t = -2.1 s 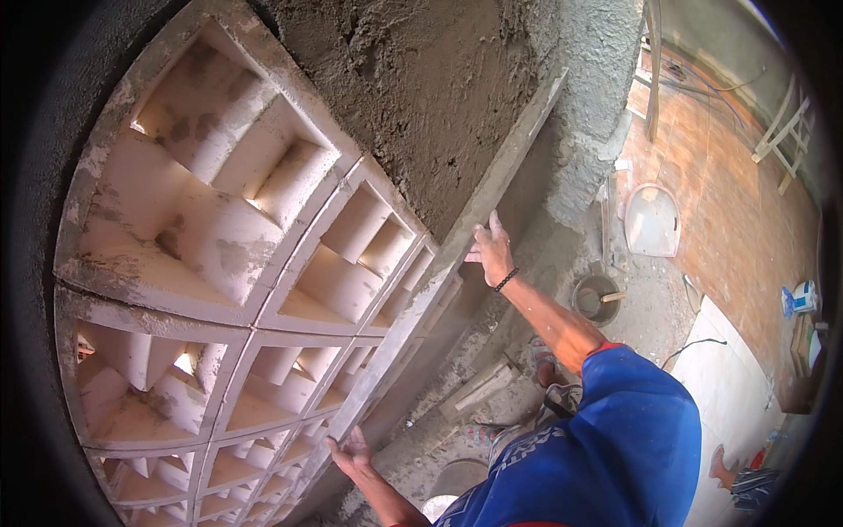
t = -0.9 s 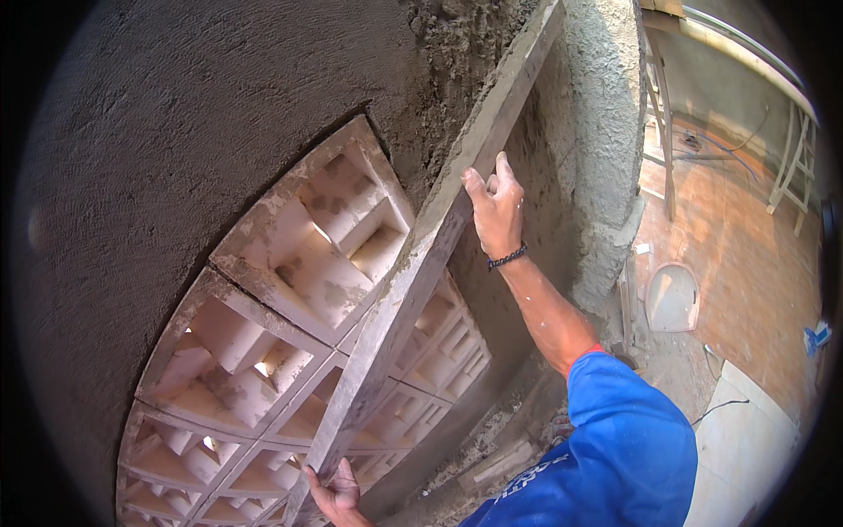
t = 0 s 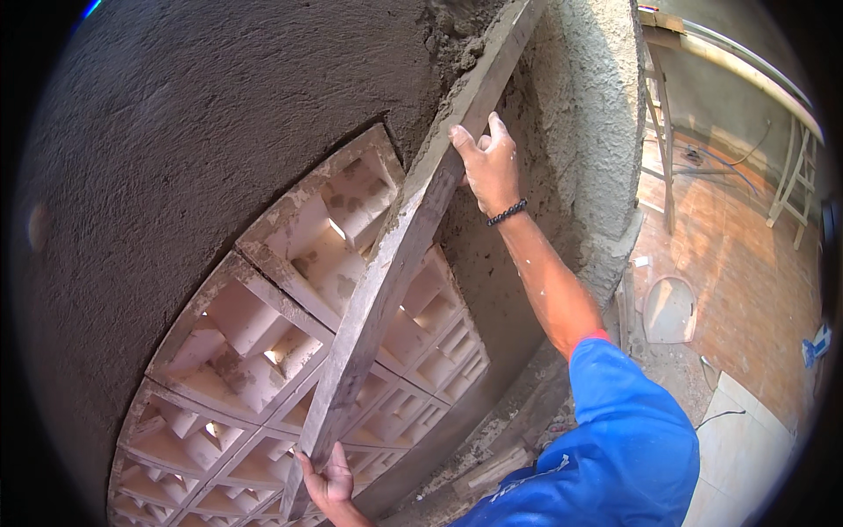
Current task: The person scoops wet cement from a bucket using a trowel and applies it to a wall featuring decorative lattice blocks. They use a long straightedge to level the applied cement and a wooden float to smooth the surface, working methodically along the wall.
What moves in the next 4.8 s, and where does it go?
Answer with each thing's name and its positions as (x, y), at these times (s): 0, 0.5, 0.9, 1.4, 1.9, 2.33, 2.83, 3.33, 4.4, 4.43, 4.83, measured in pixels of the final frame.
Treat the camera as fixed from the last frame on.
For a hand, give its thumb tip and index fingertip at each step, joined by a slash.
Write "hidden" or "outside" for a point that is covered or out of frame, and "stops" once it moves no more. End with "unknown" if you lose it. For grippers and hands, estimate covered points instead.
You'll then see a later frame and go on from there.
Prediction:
long metal straightedge: (393, 274) (376, 279) (353, 242) (330, 211) (400, 300) (402, 340) (392, 298) (401, 332) (388, 298) (388, 295) (380, 266)
left hand: (295, 455)/(304, 442) (284, 463)/(295, 451) (279, 447)/(291, 432) (280, 425)/(294, 405) (307, 465)/(316, 452) (303, 481)/(311, 471) (301, 462)/(308, 450) (299, 477)/(308, 467) (295, 463)/(303, 452) (295, 461)/(304, 450) (292, 450)/(303, 437)
right hand: (450, 133)/(490, 121) (435, 137)/(479, 127) (426, 65)/(474, 60) outside (461, 167)/(498, 147) (455, 248)/(489, 224) (456, 171)/(490, 152) (460, 233)/(492, 212) (456, 161)/(492, 146) (457, 153)/(492, 139) (451, 115)/(490, 107)

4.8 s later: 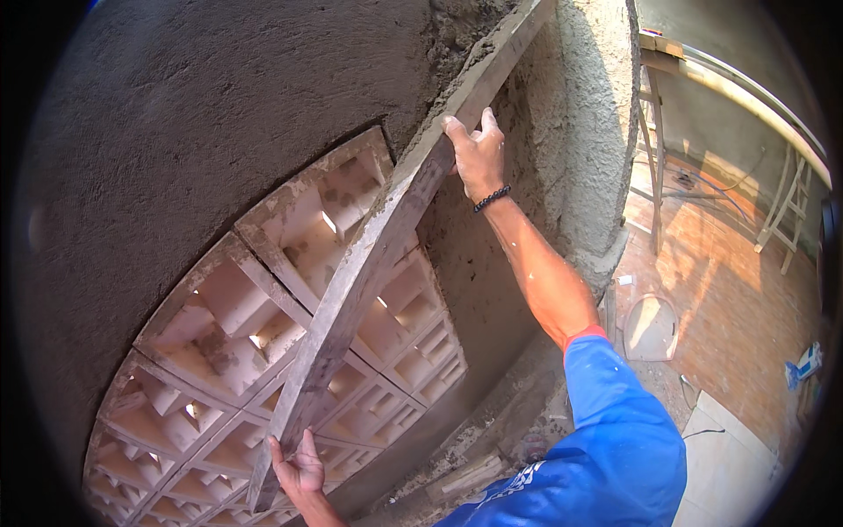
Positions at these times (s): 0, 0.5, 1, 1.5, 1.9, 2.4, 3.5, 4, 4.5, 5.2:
long metal straightedge: (367, 261) (354, 245) (311, 219) (357, 276) (385, 310) (399, 359) (465, 487) (486, 471) (494, 467) (500, 464)
left hand: (268, 438)/(280, 426) (266, 438)/(279, 426) (257, 417)/(272, 398) (270, 439)/(283, 426) (273, 453)/(285, 444) (278, 468)/(288, 461) outside (402, 524)/(409, 522) (424, 524)/(429, 524) (423, 519)/(419, 521)
right hand: (446, 122)/(484, 118) (428, 96)/(472, 90) (410, 4)/(453, 2) (441, 117)/(482, 111) (458, 208)/(495, 201) (468, 283)/(495, 275) (523, 430)/(536, 431) (525, 421)/(546, 423) (523, 417)/(536, 418) (567, 416)/(573, 407)

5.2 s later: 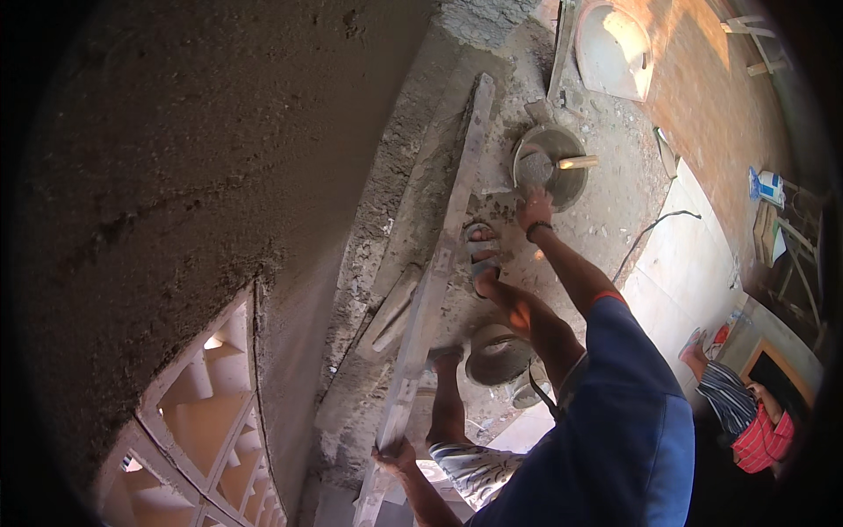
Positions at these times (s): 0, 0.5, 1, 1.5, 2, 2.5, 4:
long metal straightedge: (431, 296) (431, 311) (424, 315) (427, 298) (425, 303) (422, 310) (384, 428)
wooden-handled trowel: (549, 166) (559, 180) (588, 180) (518, 97) (504, 110) (480, 148) (143, 190)
left hand: (376, 443)/(373, 436) (369, 457)/(371, 444) (379, 468)/(373, 456) (366, 469)/(362, 454) (359, 466)/(354, 451) (355, 472)/(348, 458) (373, 461)/(374, 464)
right hand: (519, 203)/(526, 185) (562, 187)/(565, 179) (595, 215)/(598, 203) (549, 119)/(548, 108) (542, 118)/(526, 107) (518, 147)/(502, 140) unknown

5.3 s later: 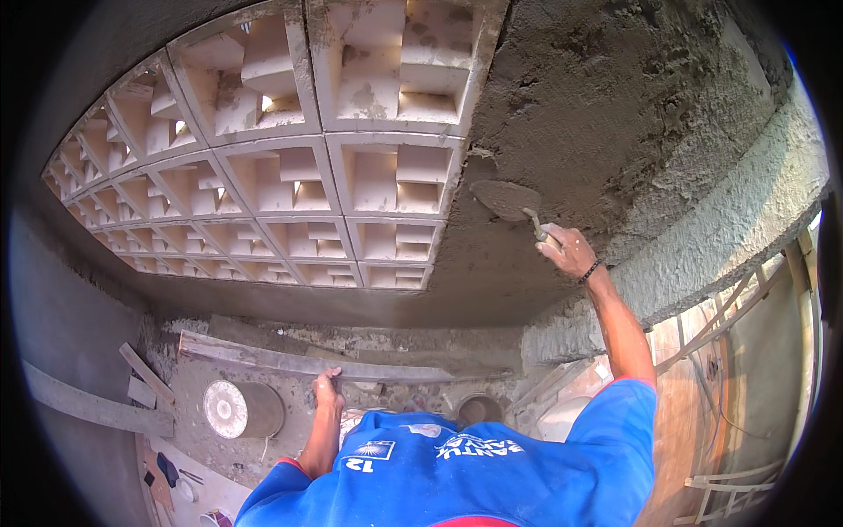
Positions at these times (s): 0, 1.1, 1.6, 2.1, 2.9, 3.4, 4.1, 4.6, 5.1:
long metal straightedge: (339, 370) (330, 358) (327, 351) (333, 341) (332, 339) (329, 340) (327, 344) (329, 345) (336, 346)
wooden-handled trowel: (516, 206) (470, 202) (480, 227) (407, 231) (455, 162) (440, 196) (421, 203) (492, 382) (476, 428)
left hand: (333, 372)/(330, 372) (331, 361)/(325, 360) (321, 353)/(321, 351) (329, 342)/(328, 339) (330, 342)/(328, 339) (327, 343)/(327, 341) (331, 347)/(330, 343) (336, 354)/(335, 347) (334, 346)/(331, 340)
right hand: (540, 247)/(542, 233) (469, 248)/(468, 241) (459, 268)/(452, 266) (398, 270)/(392, 273) (433, 196)/(416, 201) (413, 228)/(395, 230) (401, 239)/(393, 241) (467, 408)/(477, 403) (452, 446)/(464, 443)

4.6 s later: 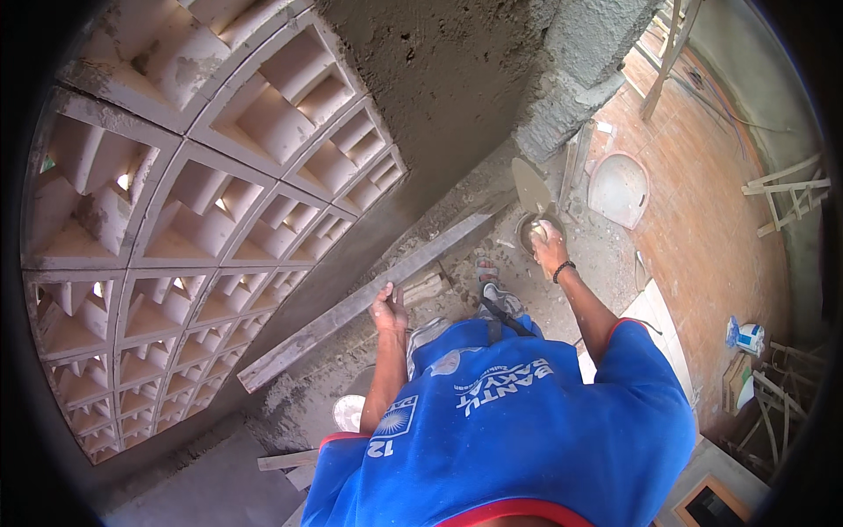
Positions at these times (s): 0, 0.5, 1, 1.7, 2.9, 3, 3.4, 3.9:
long metal straightedge: (378, 287) (383, 284) (394, 244) (597, 128) hidden hidden (143, 383) (217, 452)
wooden-handled trowel: (533, 198) (550, 247) (567, 252) (572, 242) (471, 215) (458, 214) (441, 50) outside
left hand: (389, 289)/(383, 284) (382, 285)/(375, 281) (420, 250)/(394, 224) (379, 114)/(363, 20) unknown
right hand: (532, 236)/(536, 225) (545, 279)/(551, 268) (556, 279)/(563, 274) (572, 277)/(577, 266) (510, 239)/(501, 222) (502, 240)/(493, 223) (501, 91)/(491, 65) outside

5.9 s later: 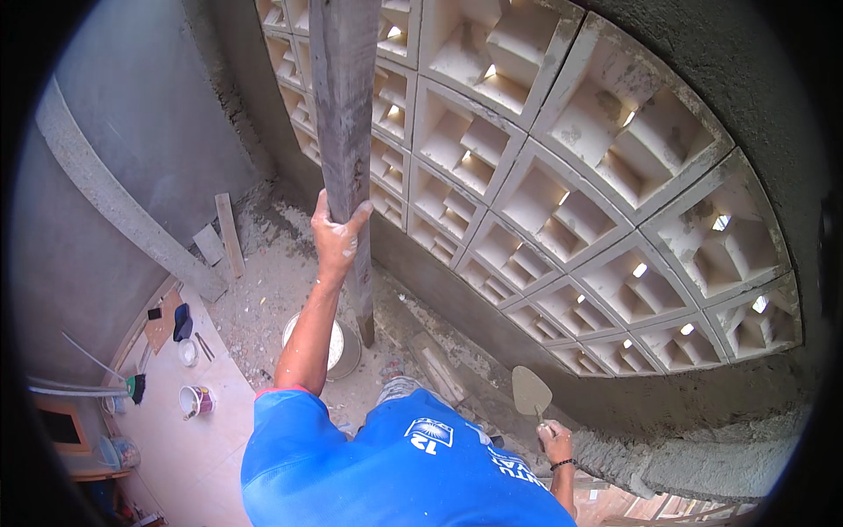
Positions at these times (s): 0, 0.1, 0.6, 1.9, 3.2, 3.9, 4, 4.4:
long metal straightedge: (346, 178) (356, 180) (367, 180) (354, 234) stops
wooden-handled trowel: (533, 399) (528, 393) (510, 398) (519, 443) (559, 483) (551, 489) (548, 492) (542, 514)
left hand: (369, 204)/(353, 187) (370, 207)/(357, 186) (362, 170)/(371, 155) (309, 168)/(297, 156) (513, 503)/(515, 496) outside outside outside
right hand: (541, 430)/(542, 428) (534, 425)/(536, 422) (512, 429)/(516, 426) (511, 465)/(513, 465) (557, 499)/(554, 502) (553, 501)/(553, 502) (551, 504)/(550, 505) (545, 524)/(548, 522)

